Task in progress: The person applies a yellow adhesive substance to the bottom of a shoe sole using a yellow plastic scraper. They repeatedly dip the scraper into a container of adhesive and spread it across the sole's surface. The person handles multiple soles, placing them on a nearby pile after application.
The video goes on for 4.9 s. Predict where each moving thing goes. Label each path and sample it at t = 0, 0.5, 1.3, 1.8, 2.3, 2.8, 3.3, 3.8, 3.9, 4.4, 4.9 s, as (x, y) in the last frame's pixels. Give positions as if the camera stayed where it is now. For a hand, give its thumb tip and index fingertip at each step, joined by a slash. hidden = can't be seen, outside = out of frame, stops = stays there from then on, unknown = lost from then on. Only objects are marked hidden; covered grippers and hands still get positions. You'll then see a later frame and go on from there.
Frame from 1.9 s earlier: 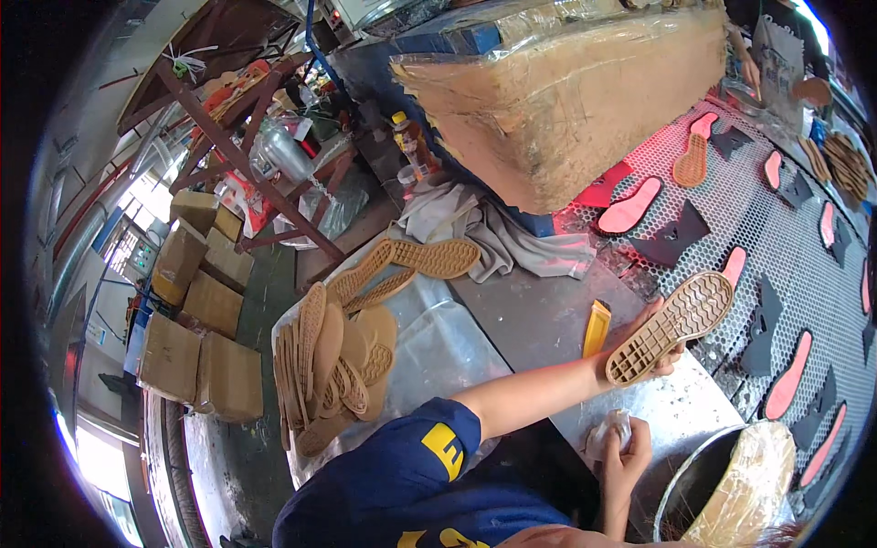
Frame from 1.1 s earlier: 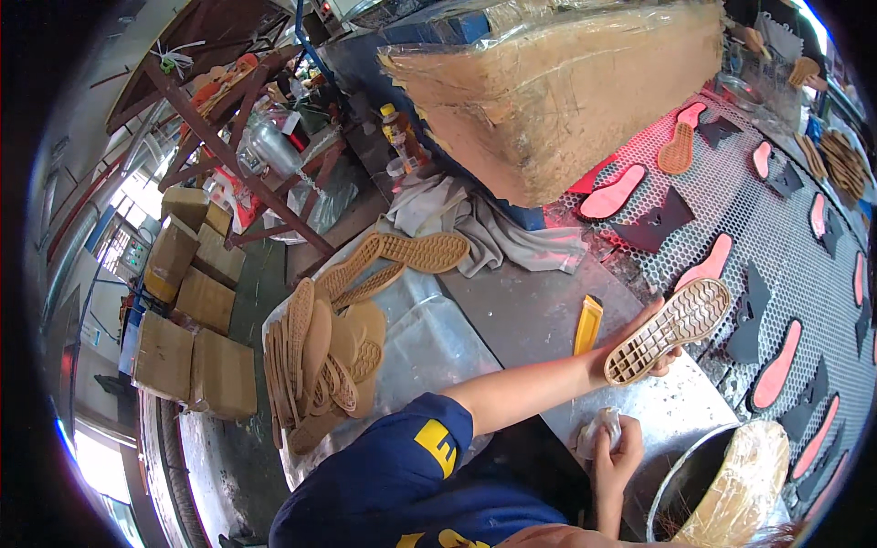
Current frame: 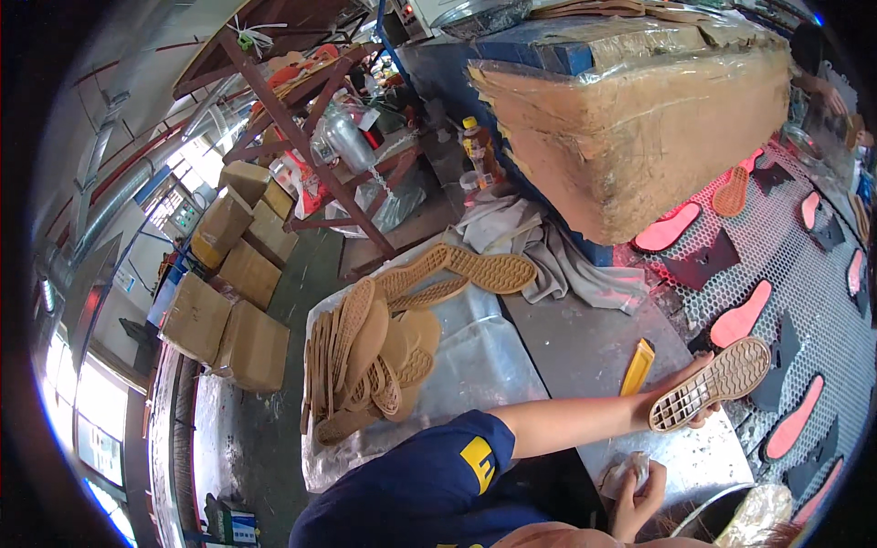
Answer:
tan rubber shoe sole: (711, 384) (712, 407) (626, 430) (663, 421) (659, 405) (673, 429) (673, 440) (677, 447) (678, 447) (685, 450) (664, 443)
crumpled white cloth: (625, 474) (663, 487) (621, 516) (630, 522) (638, 521) (663, 521) (641, 531) (634, 539) (633, 541) (640, 541) (646, 519)
left hand: (707, 352)/(726, 387) (712, 366)/(741, 413) (648, 388)/(629, 440) (629, 445)/(655, 456) (642, 469)/(699, 412) (640, 480)/(702, 451) (646, 491)/(698, 469) (655, 497)/(698, 481) (655, 496)/(697, 480) (664, 495)/(701, 477) (650, 498)/(692, 458)
right hand: (632, 475)/(639, 466) (666, 487)/(685, 480) (636, 502)/(698, 469) (656, 504)/(707, 471) (660, 504)/(691, 474) (670, 511)/(677, 510) (670, 516)/(674, 513) (672, 520)/(668, 522) (672, 521)/(669, 523) (673, 527)/(673, 523) (654, 519)/(669, 509)

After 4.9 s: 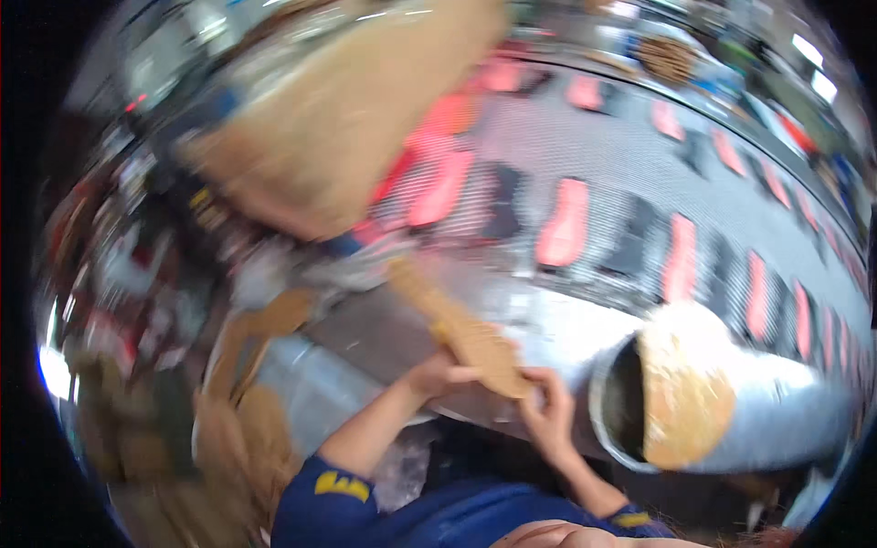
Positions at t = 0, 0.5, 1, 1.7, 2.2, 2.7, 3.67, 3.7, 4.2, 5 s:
tan rubber shoe sole: (459, 333) (445, 326) (413, 304) (418, 304) (425, 310) (427, 316) (439, 353) (439, 356) (441, 372) (449, 391)
crumpled white cloth: (514, 394) (497, 376) (484, 374) (480, 381) (485, 386) (489, 390) (503, 404) (503, 405) (506, 406) (511, 408)
left hand: (480, 377)/(498, 326) (437, 360)/(465, 310) (417, 331)/(458, 307) (434, 343)/(462, 303) (451, 362)/(467, 308) (467, 373)/(465, 310) (498, 388)/(475, 317) (499, 389)/(475, 317) (508, 399)/(486, 331) (519, 394)/(478, 324)
right hand: (522, 389)/(525, 373) (486, 372)/(492, 348) (490, 355)/(499, 339) (492, 361)/(493, 353) (498, 363)/(500, 353) (505, 367)/(506, 355) (519, 374)/(521, 360) (519, 375)/(522, 361) (522, 380)/(528, 365) (518, 391)/(521, 369)

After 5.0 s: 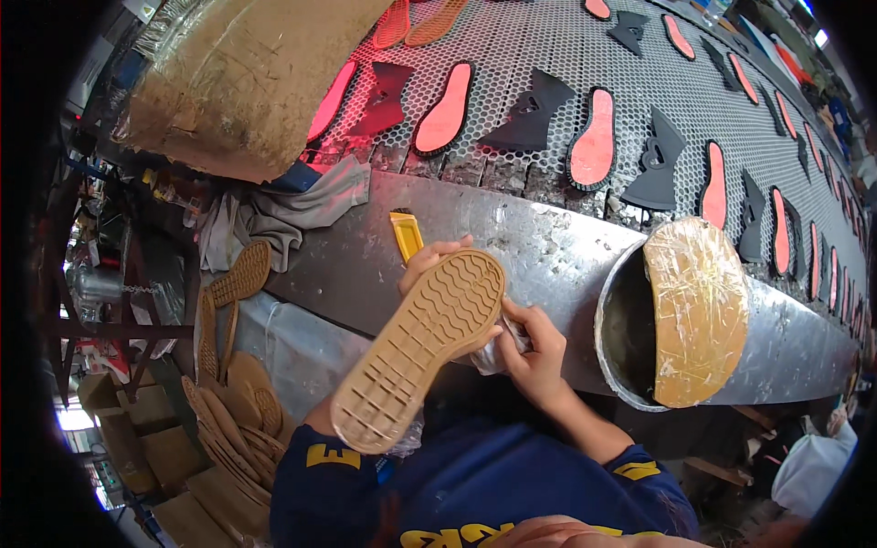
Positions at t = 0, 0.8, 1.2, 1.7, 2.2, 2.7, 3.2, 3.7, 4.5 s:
tan rubber shoe sole: (418, 342) (423, 243) (486, 43) (578, 29) stops
crumpled white cloth: (497, 348) (495, 328) (492, 326) (499, 302) (514, 305) stops
left hand: (505, 334)/(445, 254) (420, 275)/(444, 228) (398, 43)/(496, 39) (388, 154)/(510, 134) unknown
right hand: (505, 326)/(506, 300) (517, 323)/(561, 274) (508, 333)/(536, 285) (517, 325)/(541, 290) unknown

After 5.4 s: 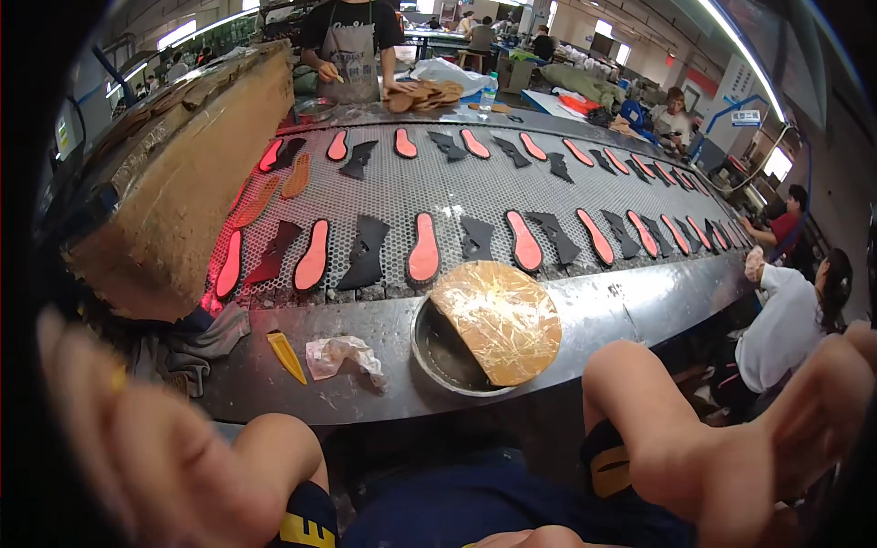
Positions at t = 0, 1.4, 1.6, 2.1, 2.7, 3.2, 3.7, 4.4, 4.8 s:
tan rubber shoe sole: hidden hidden hidden outside outside (190, 547) (235, 491) stops
tan rubber shoe sole: hidden hidden hidden outside outside outside (216, 517) stops
tan rubber shoe sole: hidden hidden hidden (228, 536) (228, 536) (228, 536) (250, 466) (261, 449) (261, 449)
right hand: (770, 454)/(800, 453) (685, 453)/(715, 471) (595, 466)/(617, 489) (401, 401)/(390, 401) (409, 397)/(397, 395) (411, 402)/(401, 400) (417, 399)/(406, 397) (417, 410)/(408, 409) (417, 414)/(408, 413)

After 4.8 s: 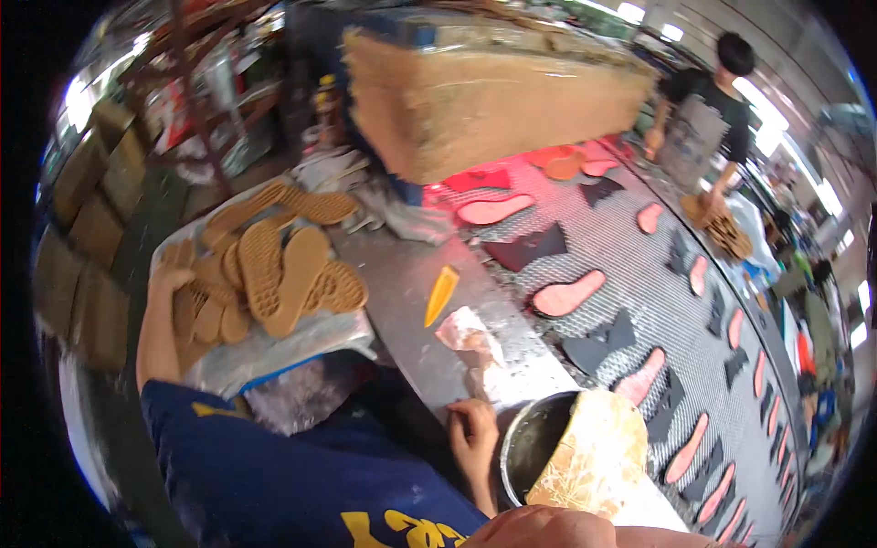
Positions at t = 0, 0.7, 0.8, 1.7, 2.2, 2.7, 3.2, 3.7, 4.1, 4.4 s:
yellow plastic scraper knife: (440, 296) (440, 296) (440, 296) (440, 296) (440, 296) (440, 296) (448, 295) (452, 300) (457, 296) (464, 293)
tan rubber shoe sole: hidden hidden hidden hidden (316, 208) (316, 209) (319, 221) (328, 230) (365, 303) (385, 341)
bunch of tan rubber soles: (178, 281) hidden hidden (350, 229) (314, 239) (323, 241) stops
left hand: (191, 274)/(183, 241) (202, 190)/(190, 175) (205, 187)/(193, 175) (333, 229)/(342, 211) (355, 307)/(365, 274) (313, 241)/(305, 205) (314, 246)/(313, 227) (355, 221)/(354, 208) (382, 308)/(378, 297) (410, 337)/(423, 326)
right hand: (457, 415)/(455, 407) (432, 407)/(438, 394) (433, 408)/(439, 394) (441, 414)/(442, 400) (458, 413)/(454, 408) (465, 423)/(462, 413) (434, 318)/(446, 303) (450, 319)/(468, 300) (455, 315)/(463, 309) (470, 315)/(472, 313)

